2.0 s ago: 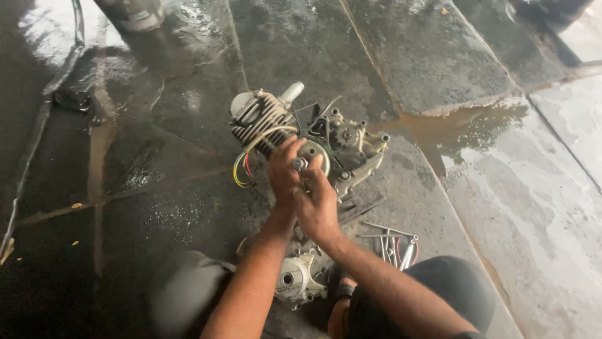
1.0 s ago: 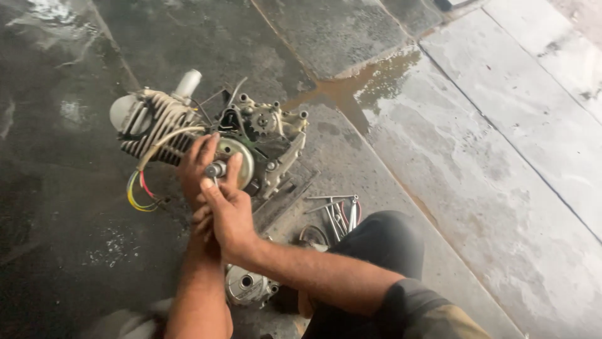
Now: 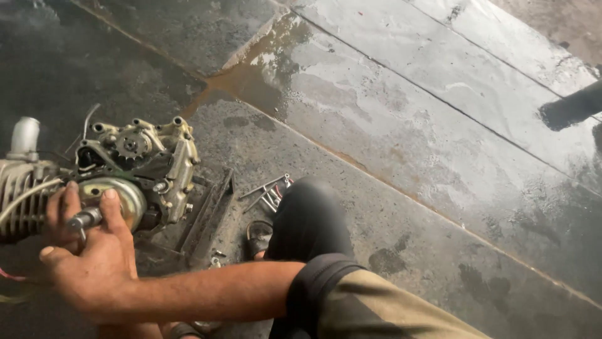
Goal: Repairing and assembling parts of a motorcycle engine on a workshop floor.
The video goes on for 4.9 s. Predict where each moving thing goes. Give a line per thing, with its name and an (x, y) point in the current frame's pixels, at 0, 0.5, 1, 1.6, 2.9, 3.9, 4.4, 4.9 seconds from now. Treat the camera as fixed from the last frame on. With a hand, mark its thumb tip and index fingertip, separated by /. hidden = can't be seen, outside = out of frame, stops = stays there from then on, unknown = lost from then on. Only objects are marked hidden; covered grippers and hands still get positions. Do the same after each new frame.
thin steel rod (tommy bar): (82, 237) (106, 255) (110, 203) (83, 205) (67, 212) (89, 219) (84, 218) (95, 219)
cylindrical steel flywheel puller: (87, 218) (76, 229) (87, 233) (71, 233) (74, 228) (93, 233) (83, 231) (84, 229)
left hand: (102, 209)/(76, 246) (103, 204)/(62, 201) (118, 210)/(65, 204) (87, 227)/(67, 222) (80, 233)/(70, 218) (109, 212)/(73, 205) (98, 207)/(65, 202) (94, 206)/(67, 202)
right hand: (48, 267)/(67, 225) (93, 273)/(98, 289) (129, 209)/(110, 199) (110, 193)/(84, 194) (84, 210)/(72, 213) (99, 246)/(85, 201) (86, 251)/(101, 198) (90, 235)/(117, 206)

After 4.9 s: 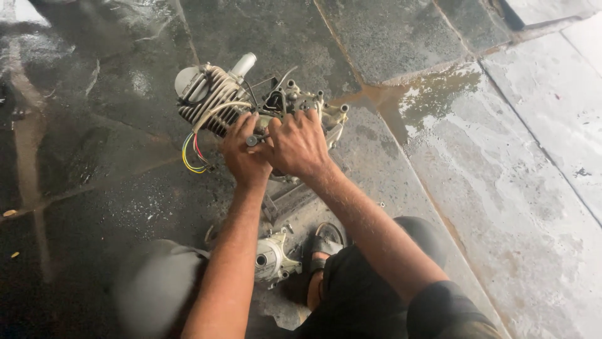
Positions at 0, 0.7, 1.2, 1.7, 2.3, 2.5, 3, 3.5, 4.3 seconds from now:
thin steel rod (tommy bar): (263, 137) (294, 120) (328, 91) (328, 95) (323, 98) (311, 102) (287, 126) (276, 149) (240, 164)
cylindrical steel flywheel puller: (253, 140) (251, 138) (252, 138) (246, 139) (243, 140) (235, 143) (246, 143) stops
left hand: (268, 128)/(254, 115) (281, 156)/(235, 116) (253, 137)/(238, 118) (263, 150)/(250, 126) (256, 144)/(246, 130) (254, 146)/(241, 131) (267, 141)/(255, 129) (213, 131)/(247, 103) (236, 132)/(244, 128)
right hand: (255, 147)/(280, 137) (284, 131)/(302, 127) (328, 97)/(343, 102) (323, 102)/(341, 105) (323, 104)/(336, 105) (316, 108)/(325, 114) (308, 140)/(300, 131) (292, 167)/(293, 163) (232, 191)/(227, 179)

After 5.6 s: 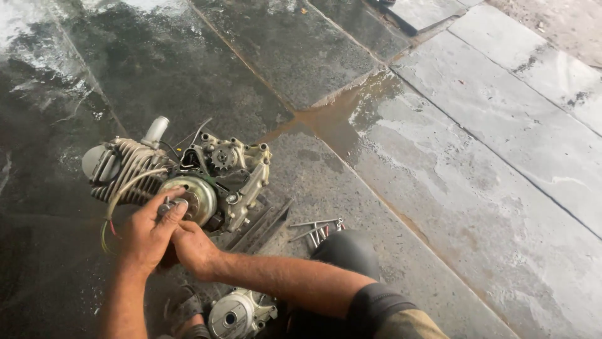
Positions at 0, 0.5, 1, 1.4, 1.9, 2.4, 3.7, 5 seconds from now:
thin steel rod (tommy bar): (167, 203) (163, 203) (177, 212) (174, 203) (171, 192) (192, 159) (180, 176) (188, 170)
left hand: (183, 205)/(183, 191) (175, 200)/(182, 194) (166, 207)/(159, 182) (153, 192)/(164, 182) (161, 192)/(164, 181) (191, 203)/(177, 183) (204, 201)/(185, 168) (192, 208)/(184, 189)
right hand: (170, 224)/(156, 237) (168, 215)/(160, 235) (169, 225)/(173, 233) (208, 223)/(201, 218) (181, 166)/(152, 148) (204, 166)/(203, 160) (198, 197)/(190, 175) (204, 194)/(195, 168)

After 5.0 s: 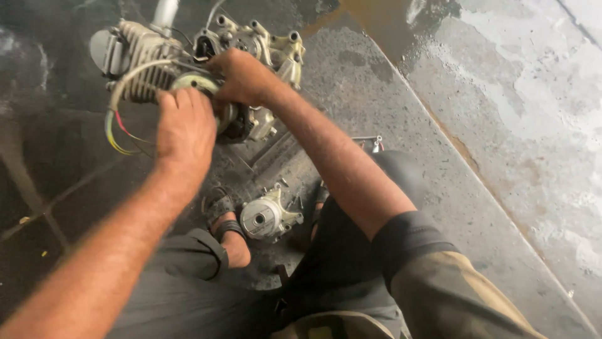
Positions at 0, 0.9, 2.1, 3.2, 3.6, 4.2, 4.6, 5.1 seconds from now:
thin steel rod (tommy bar): (196, 68) hidden (202, 131) (219, 127) (190, 104) (185, 140) (199, 132) (201, 127)
cylindrical steel flywheel puller: hidden hidden (192, 116) (200, 121) (207, 125) (197, 121) (198, 123) (204, 124)
left hand: (200, 113)/(189, 90) (182, 117)/(164, 98) (206, 123)/(190, 103) (219, 126)/(198, 107) (223, 137)/(206, 111) (210, 134)/(191, 108) (211, 132)/(191, 108) (216, 131)/(200, 118)
right hand: (216, 98)/(205, 65) (218, 110)/(209, 73) (221, 147)/(208, 145) (230, 135)/(231, 127) (167, 80)/(160, 53) (200, 188)/(175, 178) (222, 152)/(199, 138) (156, 86)/(132, 54)

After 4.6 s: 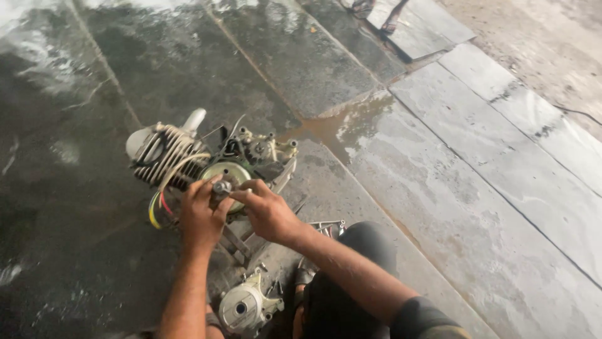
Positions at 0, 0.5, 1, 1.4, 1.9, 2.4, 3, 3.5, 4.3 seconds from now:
thin steel rod (tommy bar): (231, 193) (224, 191) (217, 190) (232, 186) (217, 193) (202, 199) (220, 193) (204, 178) (202, 195)
cylindrical steel flywheel puller: (222, 188) (216, 191) (220, 184) (209, 185) (212, 193) (209, 192) (208, 190) (200, 193) (203, 190)
left hand: (231, 196)/(219, 176) (227, 197)/(212, 186) (227, 198)/(218, 176) (218, 191)/(210, 177) (213, 199)/(205, 187) (181, 205)/(194, 190) (214, 195)/(207, 179) (212, 200)/(204, 185) (182, 193)/(183, 190)
right hand: (247, 210)/(232, 198) (191, 158)/(174, 133) (227, 256)/(218, 239) (249, 194)/(240, 193) (158, 210)/(152, 207) (192, 258)/(187, 243) (237, 224)/(228, 213) (207, 169)/(196, 159) (201, 245)/(192, 233)

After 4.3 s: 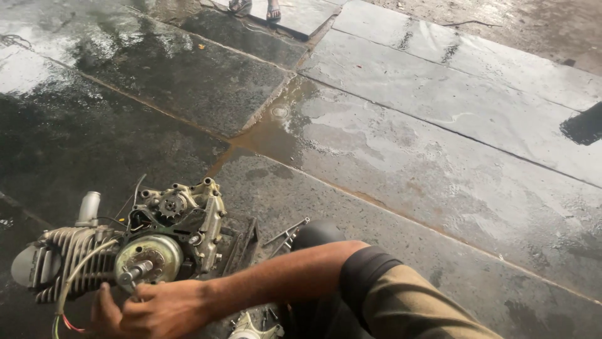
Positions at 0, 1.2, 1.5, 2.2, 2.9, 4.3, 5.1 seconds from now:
thin steel rod (tommy bar): (132, 282) (156, 217) (152, 245) (145, 248) (168, 225) (136, 266) (134, 263)
cylindrical steel flywheel puller: (134, 273) (128, 288) (127, 295) (114, 305) (118, 288) (120, 287) (132, 286)
left hand: (107, 291)/(112, 284) (159, 279)/(124, 251) (161, 277)/(139, 260) (131, 265)/(126, 275) (159, 270)/(129, 253) (133, 277)/(111, 273) (146, 285)/(132, 272)
right hand: (153, 334)/(138, 327) (176, 231)/(175, 226) (158, 255)/(163, 226) (169, 252)/(166, 249) (170, 248)/(161, 232) (132, 271)/(125, 269) (128, 251)/(126, 241)

